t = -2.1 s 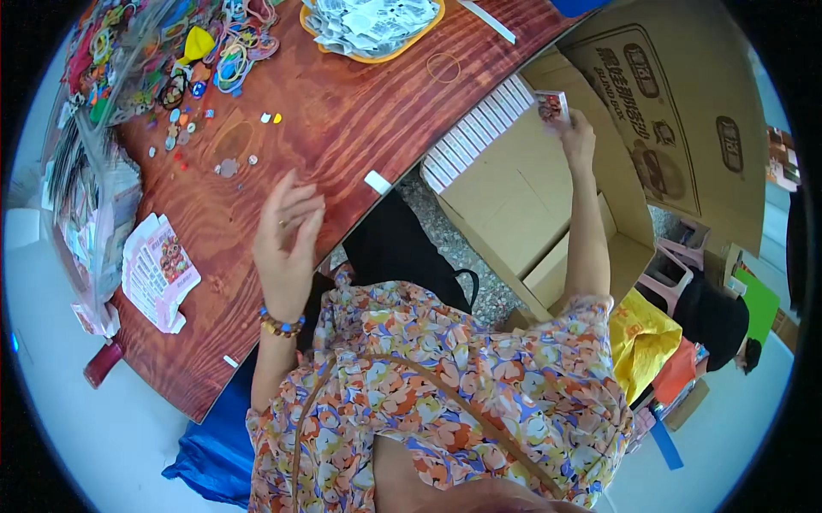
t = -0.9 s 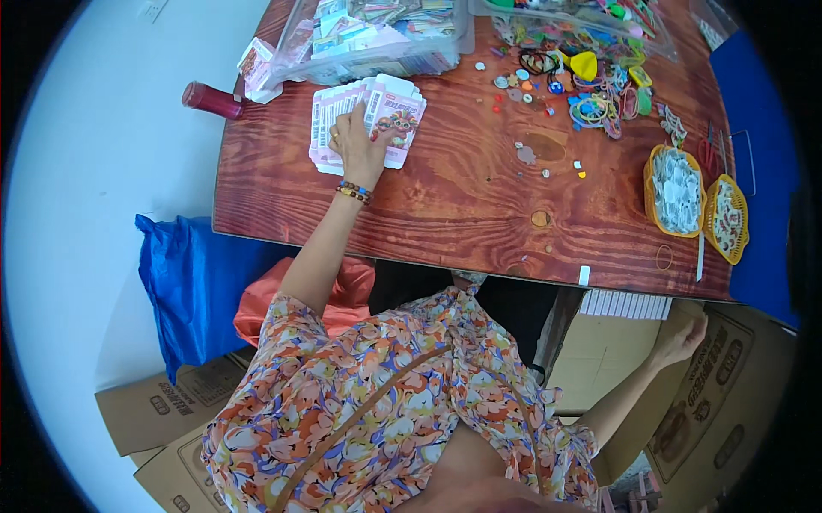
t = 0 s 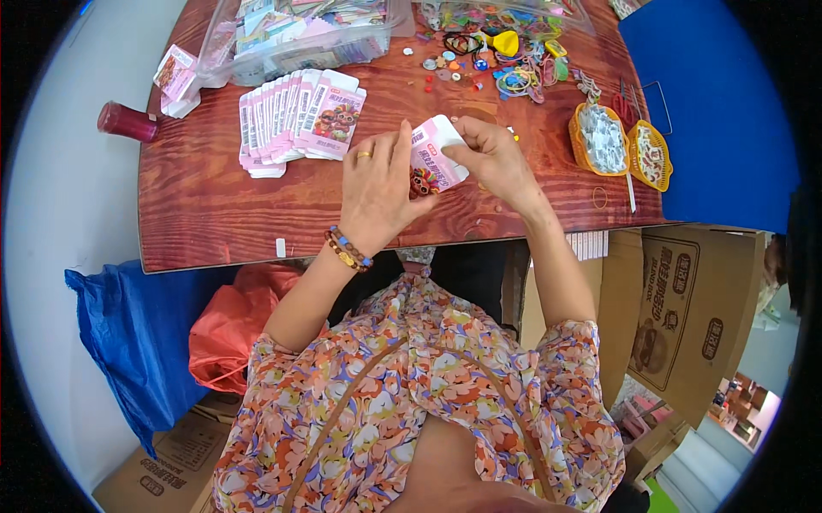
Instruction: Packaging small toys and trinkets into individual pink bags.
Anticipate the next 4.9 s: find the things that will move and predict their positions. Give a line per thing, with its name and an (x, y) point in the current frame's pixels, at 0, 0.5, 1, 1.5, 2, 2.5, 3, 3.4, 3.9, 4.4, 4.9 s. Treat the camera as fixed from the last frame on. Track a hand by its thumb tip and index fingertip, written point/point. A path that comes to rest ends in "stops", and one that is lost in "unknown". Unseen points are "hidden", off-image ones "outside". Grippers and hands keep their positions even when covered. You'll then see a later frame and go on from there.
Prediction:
pink cartoon-printed box: (433, 160) (443, 144) (443, 174) (450, 188) (449, 199) (446, 203) (446, 210) (447, 202) (448, 151) (268, 142) (310, 120)
pink card packet: hidden hidden hidden hidden hidden hidden hidden hidden hidden (318, 28) outside
left hand: (429, 196)/(405, 124) (446, 173)/(418, 130) (434, 178)/(422, 132) (441, 187)/(431, 147) (443, 197)/(428, 153) (443, 203)/(424, 155) (446, 207)/(430, 159) (449, 198)/(446, 150) (418, 174)/(398, 126) (324, 160)/(264, 128) (350, 151)/(304, 117)
right hand: (446, 151)/(440, 147) (463, 159)/(469, 136) (469, 153)/(465, 145) (478, 142)/(470, 136) (472, 159)/(458, 152) (471, 166)/(461, 157) (476, 182)/(464, 167) (480, 187)/(470, 159) (475, 140)/(469, 129) (326, 17)/(333, 15) outside

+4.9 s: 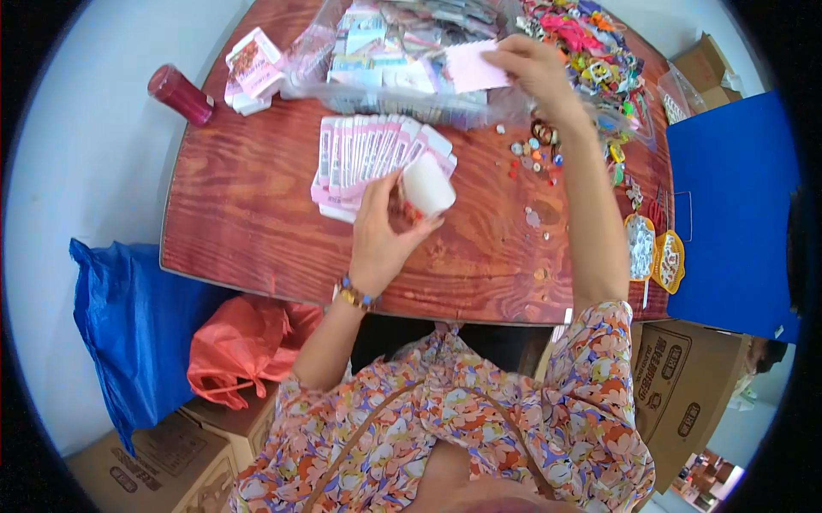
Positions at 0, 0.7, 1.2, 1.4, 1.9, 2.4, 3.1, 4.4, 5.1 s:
pink cartoon-printed box: (423, 191) (479, 223) (481, 226) (494, 242) (493, 235) (504, 229) (502, 223) (512, 228) (532, 246)
pink card packet: (477, 67) (509, 220) hidden hidden hidden hidden hidden hidden hidden
yellow hair tie: hidden hidden hidden hidden (585, 189) (568, 217) hidden hidden hidden
left hand: (435, 222)/(396, 173) (483, 247)/(479, 189) (481, 251)/(474, 197) (491, 268)/(488, 213) (494, 263)/(487, 207) (499, 258)/(495, 204) (500, 253)/(492, 196) (511, 255)/(503, 204) (529, 272)/(534, 220)
right hand: (483, 61)/(489, 69) (522, 210)/(521, 196) (545, 218)/(544, 209) (582, 182)/(583, 175) (591, 181)/(590, 179) (585, 204)/(581, 205) (547, 218)/(539, 211) (561, 224)/(559, 211) (628, 240)/(632, 241)

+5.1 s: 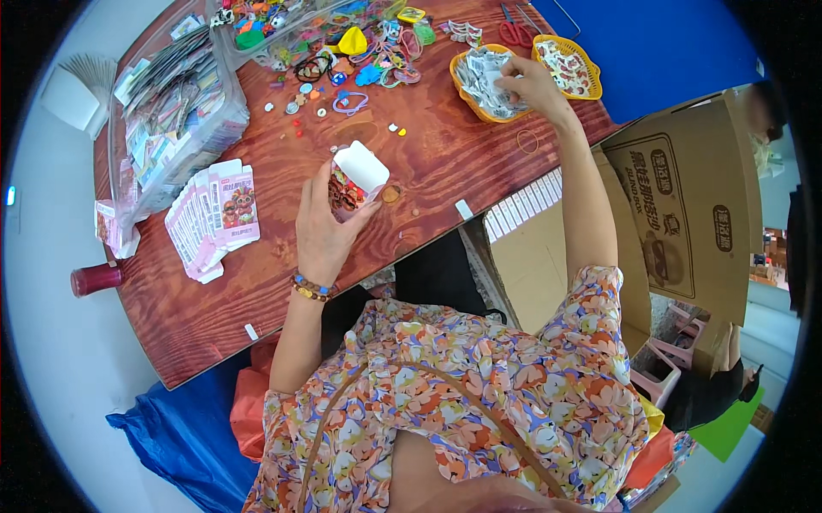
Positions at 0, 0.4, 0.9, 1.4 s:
pink cartoon-printed box: (353, 181) (380, 175) (395, 164) (364, 169)
small white sachet: hidden (505, 70) (404, 143) hidden
left hand: (375, 205)/(331, 159) (397, 202)/(356, 151) (410, 190)/(374, 138) (383, 196)/(341, 152)
right hand: (496, 84)/(503, 81) (505, 71)/(506, 72) (410, 144)/(409, 129) (567, 65)/(574, 64)

